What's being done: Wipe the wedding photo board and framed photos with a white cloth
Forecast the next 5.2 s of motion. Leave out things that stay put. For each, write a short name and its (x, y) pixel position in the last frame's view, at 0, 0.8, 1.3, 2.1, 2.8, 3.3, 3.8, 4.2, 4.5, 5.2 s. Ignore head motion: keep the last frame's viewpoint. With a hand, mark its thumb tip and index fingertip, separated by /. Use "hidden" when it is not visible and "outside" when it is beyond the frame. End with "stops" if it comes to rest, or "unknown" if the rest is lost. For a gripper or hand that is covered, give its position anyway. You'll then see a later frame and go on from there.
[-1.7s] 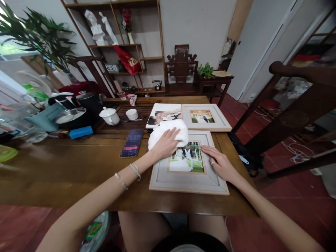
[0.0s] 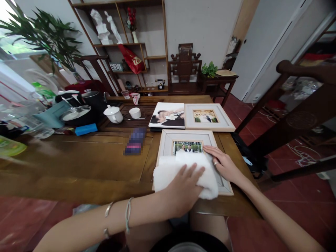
white cloth: (185, 177) (184, 184) (180, 156) (183, 151) (171, 139) (169, 173) (168, 136) (168, 159) (169, 179) (169, 158)
left hand: (197, 195)/(200, 189) (195, 208)/(201, 197) (196, 167)/(196, 164) (188, 164)/(193, 164) (179, 149)/(186, 150) (169, 195)/(181, 188) (171, 147)/(176, 144) (178, 175)/(181, 168) (178, 202)/(184, 191) (184, 175)/(185, 168)

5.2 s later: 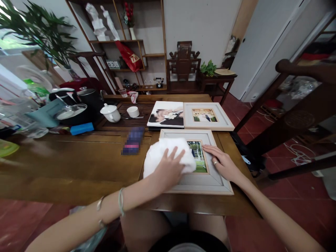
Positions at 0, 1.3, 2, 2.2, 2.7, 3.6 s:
white cloth: (169, 157) (205, 190) (197, 138) (188, 138) (166, 155) (155, 164)
left hand: (184, 175)/(184, 168) (229, 217)/(222, 204) (200, 147)/(207, 147) (196, 148)/(201, 148) (173, 170)/(177, 169) (151, 183)/(167, 175)
right hand: (215, 160)/(202, 149) (214, 158)/(202, 149) (215, 159)/(204, 155) (215, 159)/(202, 151) (214, 159)/(201, 149) (214, 153)/(217, 141)

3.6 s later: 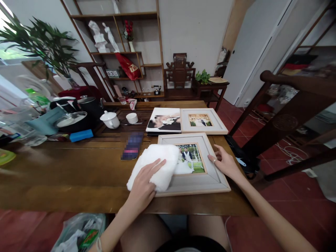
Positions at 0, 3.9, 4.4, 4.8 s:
white cloth: (154, 167) (137, 201) (137, 201) (143, 208)
framed wedding photo with green garden scene: (188, 159) (200, 119) stops
framed wedding photo with golden hall scene: (200, 120) (201, 159) (199, 156) (203, 156)
left hand: (150, 186)/(165, 178) (184, 192)/(181, 183) (186, 205)/(187, 190) (141, 230)/(156, 219)
right hand: (210, 155)/(212, 144) (223, 121)/(224, 114) (221, 153)/(221, 142) (223, 152)/(225, 142)

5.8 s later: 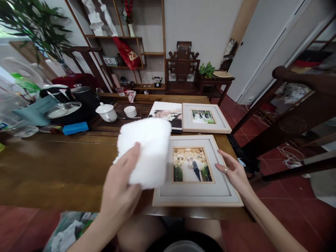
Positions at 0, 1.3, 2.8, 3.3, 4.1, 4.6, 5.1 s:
white cloth: (144, 153) (161, 144) (167, 154) (168, 153) (163, 167) (169, 156) (175, 151)
framed wedding photo with golden hall scene: (192, 165) (185, 162) stops
left hand: (134, 175)/(137, 149) (163, 154)/(166, 160) (172, 169)/(183, 163) (173, 170)/(180, 163) (170, 190)/(179, 181) (175, 176)/(182, 170) (184, 168)/(189, 161)
right hand: (216, 162)/(218, 150) (210, 163)/(201, 152) stops

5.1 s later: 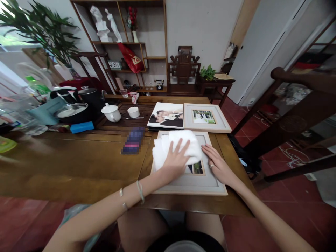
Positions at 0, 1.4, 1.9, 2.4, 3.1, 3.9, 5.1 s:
white cloth: (176, 149) (191, 136) (157, 140) (160, 148) (165, 174) (161, 173) (172, 150)
left hand: (185, 164)/(191, 158) (196, 149)/(201, 148) (156, 152)/(166, 152) (157, 162)/(168, 162) (182, 192)/(182, 183) (174, 194)/(175, 185) (184, 167)/(182, 160)

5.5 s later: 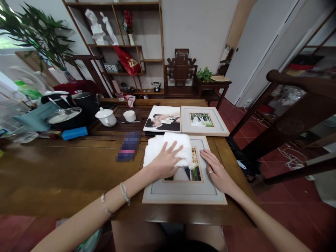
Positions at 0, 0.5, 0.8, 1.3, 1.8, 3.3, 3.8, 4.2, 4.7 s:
white cloth: (168, 150) (165, 172) (163, 142) (170, 197) (174, 146) (164, 145) (168, 192) (164, 147) (166, 163)
left hand: (179, 167)/(181, 160) (175, 194)/(179, 184) (173, 156)/(175, 149) (186, 231)/(187, 215) (187, 161)/(185, 155) (173, 155)/(176, 158) (176, 216)/(185, 209) (173, 162)/(174, 156) (178, 182)/(181, 173)

